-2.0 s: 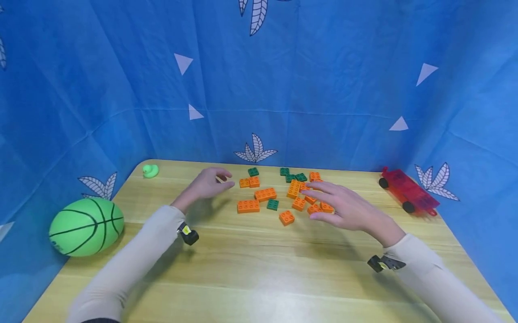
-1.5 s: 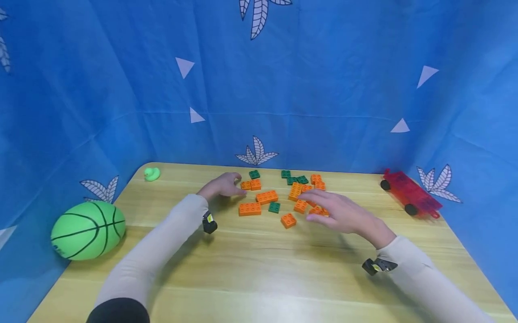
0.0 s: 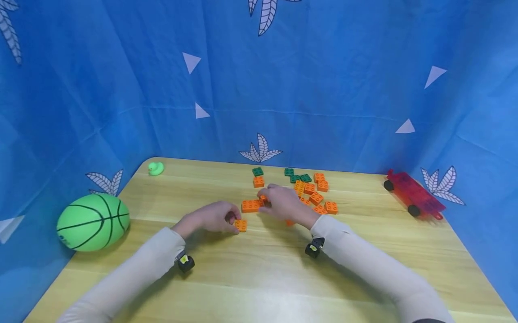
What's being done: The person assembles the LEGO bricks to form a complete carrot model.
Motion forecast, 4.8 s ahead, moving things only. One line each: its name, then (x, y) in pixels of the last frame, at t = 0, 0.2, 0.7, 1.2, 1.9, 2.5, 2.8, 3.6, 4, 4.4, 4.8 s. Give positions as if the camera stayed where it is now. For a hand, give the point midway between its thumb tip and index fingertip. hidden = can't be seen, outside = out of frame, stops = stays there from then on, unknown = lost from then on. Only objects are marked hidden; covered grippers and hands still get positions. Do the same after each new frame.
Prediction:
small square orange brick: (240, 225) (248, 232) (270, 241) (285, 239) (287, 241) stops
long orange brick: (252, 206) (252, 206) (265, 203) (299, 208) (289, 227) (287, 235) stops
left hand: (241, 226) (249, 232) (269, 242) (285, 239) (284, 232) (282, 238) (283, 239) (286, 239) stops
right hand: (260, 204) (257, 206) (270, 204) (301, 209) (293, 229) (290, 237) stops

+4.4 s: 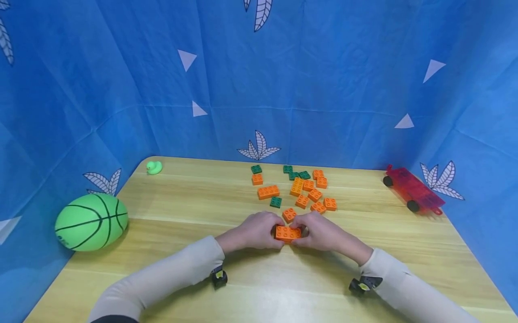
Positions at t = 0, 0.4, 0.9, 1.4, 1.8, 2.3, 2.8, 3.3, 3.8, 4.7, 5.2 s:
long orange brick: (268, 192) (268, 192) (268, 192) (268, 192) (268, 192) (268, 192) (266, 192) (270, 186) (296, 197) (305, 224) (301, 228)
right hand: (293, 237) (293, 237) (292, 236) (289, 235) (290, 219) (274, 186) (266, 192) (268, 188) (292, 199) (298, 225) (295, 228)

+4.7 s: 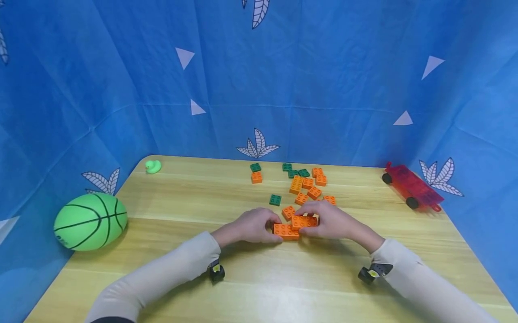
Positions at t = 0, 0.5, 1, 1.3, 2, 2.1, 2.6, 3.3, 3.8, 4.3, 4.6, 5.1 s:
long yellow-orange brick: (296, 184) (296, 184) (296, 184) (296, 184) (296, 184) (296, 184) (296, 184) (296, 184) (297, 182) (292, 185) (292, 182) (278, 198)
left hand: (284, 234) (284, 235) (284, 235) (284, 235) (283, 235) (283, 235) (283, 235) (292, 193) (298, 189) (290, 188) (292, 186) (283, 200)

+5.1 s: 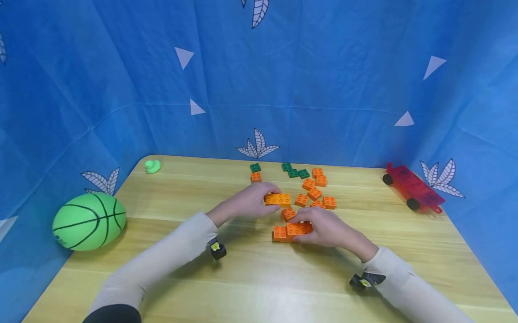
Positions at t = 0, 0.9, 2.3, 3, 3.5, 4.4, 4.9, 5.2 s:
long yellow-orange brick: (278, 199) (273, 224) stops
left hand: (283, 200) (279, 226) (284, 228) (284, 228) (284, 229) (257, 176) (260, 177) (261, 184)

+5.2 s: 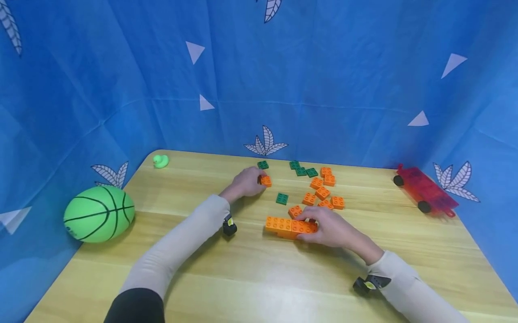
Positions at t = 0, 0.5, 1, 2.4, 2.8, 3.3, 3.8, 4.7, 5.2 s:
small square orange brick: (265, 180) (266, 190) (268, 198) (271, 217) stops
left hand: (268, 182) (269, 191) (273, 200) (275, 221) (275, 222) (276, 222) (277, 223) (277, 224) (283, 227)
right hand: (296, 229) (296, 229) (295, 227) (285, 228) stops

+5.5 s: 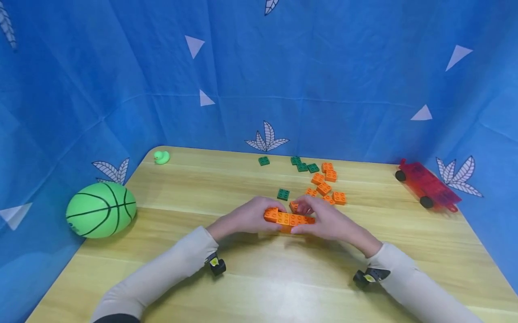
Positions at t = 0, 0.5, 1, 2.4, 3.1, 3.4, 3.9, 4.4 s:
small square orange brick: (328, 199) (328, 199) (326, 205) (310, 216) stops
right hand: (295, 214) (327, 202) (325, 205) (308, 217) (306, 218) stops

